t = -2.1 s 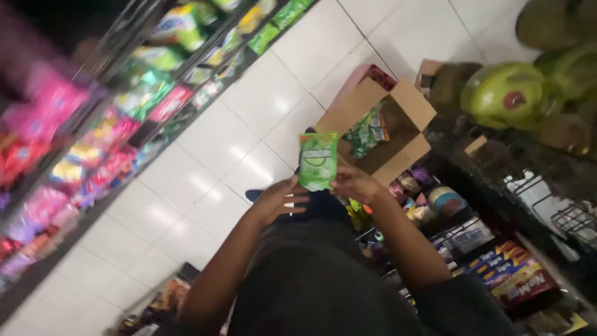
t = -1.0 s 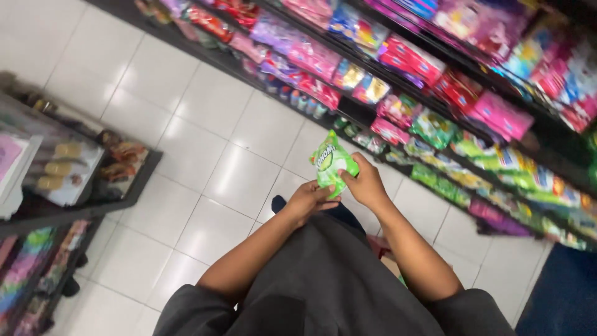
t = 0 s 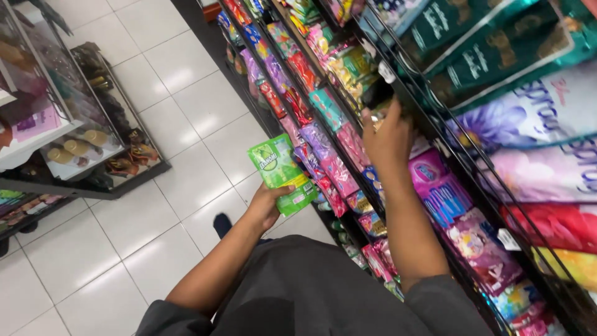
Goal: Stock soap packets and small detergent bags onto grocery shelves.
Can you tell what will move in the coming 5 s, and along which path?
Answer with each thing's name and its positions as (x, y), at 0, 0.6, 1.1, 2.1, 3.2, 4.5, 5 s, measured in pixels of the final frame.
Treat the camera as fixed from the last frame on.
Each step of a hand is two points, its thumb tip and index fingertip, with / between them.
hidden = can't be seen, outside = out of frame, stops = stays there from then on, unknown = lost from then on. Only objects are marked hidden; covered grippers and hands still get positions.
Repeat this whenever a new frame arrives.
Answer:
green Ekonomi soap pouch: (283, 175) (242, 85) (240, 63) (249, 66) (305, 137) outside outside
black handheld barcode scanner: (377, 94) (405, 76) (277, 125) (391, 95) (399, 90) hidden hidden
left hand: (293, 191)/(294, 169) (241, 94)/(252, 87) (237, 66)/(254, 66) (236, 61)/(262, 64) (299, 120)/(307, 131) outside outside
right hand: (364, 114)/(394, 93) (387, 79)/(410, 76) (258, 151)/(262, 131) (378, 97)/(395, 97) (295, 149)/(304, 145) outside outside

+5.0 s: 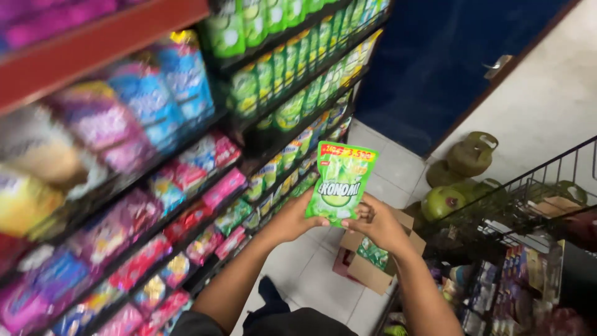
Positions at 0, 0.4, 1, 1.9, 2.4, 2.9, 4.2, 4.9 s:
green Ekonomi soap pouch: (340, 184) (352, 145) outside outside outside outside hidden hidden
left hand: (328, 224)/(326, 188) (327, 168)/(333, 132) (360, 90)/(353, 71) (360, 98)/(354, 89) (369, 95)/(365, 87) (374, 99)/(369, 90) (304, 256)/(304, 256) (314, 256)/(311, 256)
right hand: (344, 224)/(342, 198) (353, 166)/(351, 148) outside outside outside outside (361, 285)/(362, 287) (369, 245)/(369, 244)

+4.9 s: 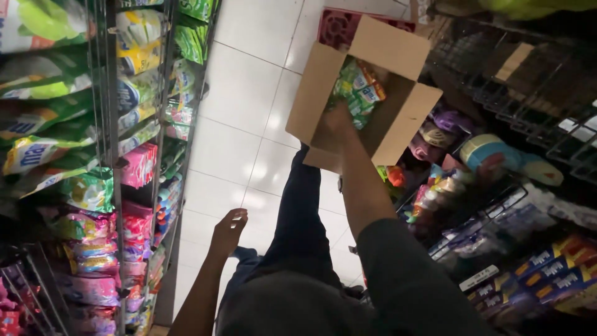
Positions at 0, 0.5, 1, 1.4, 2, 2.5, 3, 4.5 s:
green Ekonomi soap pouch: hidden (355, 122) (192, 259) outside outside outside outside outside
left hand: (245, 217)/(245, 211) (254, 224)/(255, 217) (224, 306)/(217, 266) outside outside outside outside outside
right hand: (343, 118)/(344, 113) (359, 128)/(365, 127) (238, 285)/(227, 255) outside outside outside outside outside

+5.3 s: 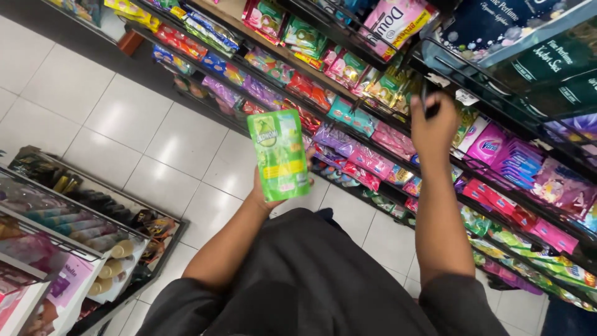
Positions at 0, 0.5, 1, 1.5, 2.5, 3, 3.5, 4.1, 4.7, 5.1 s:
green Ekonomi soap pouch: (280, 155) (315, 166) (396, 222) (524, 327) outside outside outside outside outside outside
left hand: (270, 146)/(302, 141) (321, 167)/(310, 150) (412, 203)/(412, 207) (548, 332)/(543, 329) outside outside outside outside outside outside
right hand: (417, 99)/(429, 104) (327, 194)/(334, 170) (381, 239)/(379, 221) (514, 328)/(514, 313) outside outside outside outside outside outside

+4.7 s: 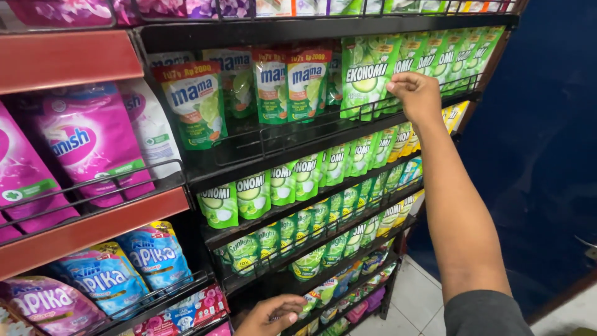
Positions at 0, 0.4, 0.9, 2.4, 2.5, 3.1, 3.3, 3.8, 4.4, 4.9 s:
left hand: (295, 317)/(302, 301) (292, 320)/(300, 303) outside outside outside outside outside outside outside outside
right hand: (388, 86)/(391, 81) (392, 84)/(397, 79) (389, 249)/(388, 252) outside outside outside outside outside outside outside

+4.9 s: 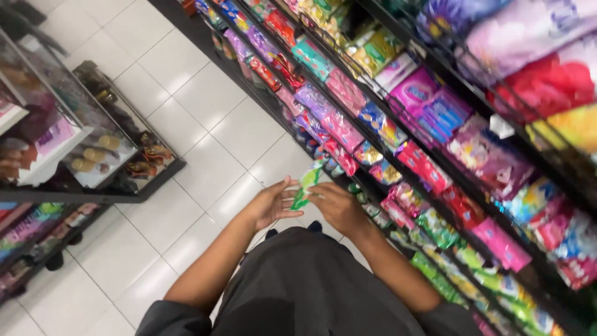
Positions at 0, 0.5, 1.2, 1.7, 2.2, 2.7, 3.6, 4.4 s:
green Mama soap pouch: (309, 185) (285, 140) (230, 56) (230, 26) (231, 21) (225, 25) (291, 88) (476, 269)
black handheld barcode scanner: hidden outside outside (257, 59) (244, 60) outside outside hidden
left hand: (283, 173)/(301, 184) (293, 136)/(303, 133) (235, 78)/(239, 58) (226, 23)/(243, 27) (222, 12)/(244, 22) (213, 19)/(238, 20) (262, 93)/(288, 70) (422, 236)/(448, 234)
right hand: (321, 200)/(311, 194) (322, 105)/(321, 91) outside (255, 96)/(260, 78) (243, 95)/(246, 83) outside (290, 106)/(295, 103) (482, 291)/(488, 281)

